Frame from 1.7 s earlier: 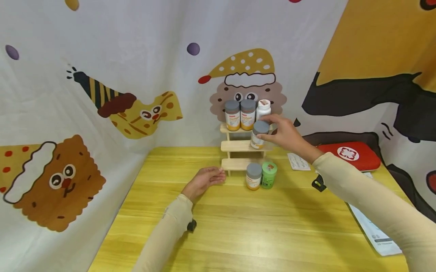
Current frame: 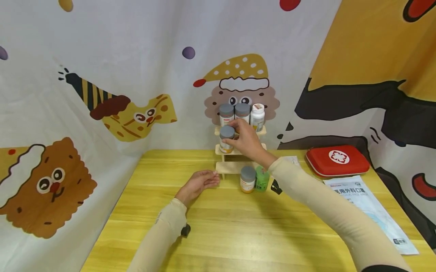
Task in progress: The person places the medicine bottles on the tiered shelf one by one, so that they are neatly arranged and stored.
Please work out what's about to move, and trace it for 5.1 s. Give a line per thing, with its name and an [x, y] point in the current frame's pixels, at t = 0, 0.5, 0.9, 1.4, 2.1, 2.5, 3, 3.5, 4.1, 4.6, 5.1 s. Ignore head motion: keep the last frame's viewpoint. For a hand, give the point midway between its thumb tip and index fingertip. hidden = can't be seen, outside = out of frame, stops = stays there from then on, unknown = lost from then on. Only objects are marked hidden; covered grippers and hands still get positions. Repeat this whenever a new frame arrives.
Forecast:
green bottle: [262, 179] [262, 179] [262, 179] [262, 179] [262, 179] [262, 179] [262, 179] [262, 178] [262, 177] [263, 177] [264, 168]
right hand: [228, 133] [228, 132] [227, 131] [230, 134] [246, 144] [258, 150] [264, 166] [263, 171] [263, 174] [264, 171] [265, 161]

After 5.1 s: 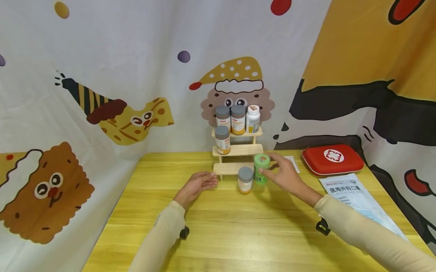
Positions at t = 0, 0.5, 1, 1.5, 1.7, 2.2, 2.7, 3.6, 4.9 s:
green bottle: [261, 168] [259, 160] [251, 151] [246, 145] [244, 143] [240, 140] stops
right hand: [262, 162] [259, 153] [251, 145] [247, 140] [244, 138] [242, 135] [241, 134] [242, 138] [247, 157]

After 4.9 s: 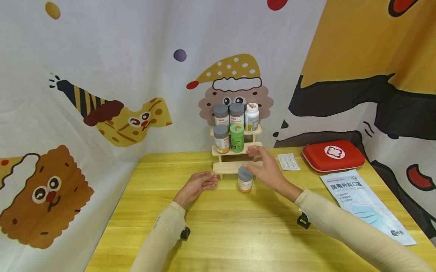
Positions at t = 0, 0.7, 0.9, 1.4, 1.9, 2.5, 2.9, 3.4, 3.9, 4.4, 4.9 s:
gray-capped medicine bottle: [245, 179] [245, 179] [245, 179] [245, 179] [246, 178] [251, 166] [251, 155] [252, 144] [253, 139] stops
right hand: [246, 156] [246, 170] [246, 172] [246, 173] [246, 172] [251, 159] [252, 147] [253, 138] [253, 132] stops

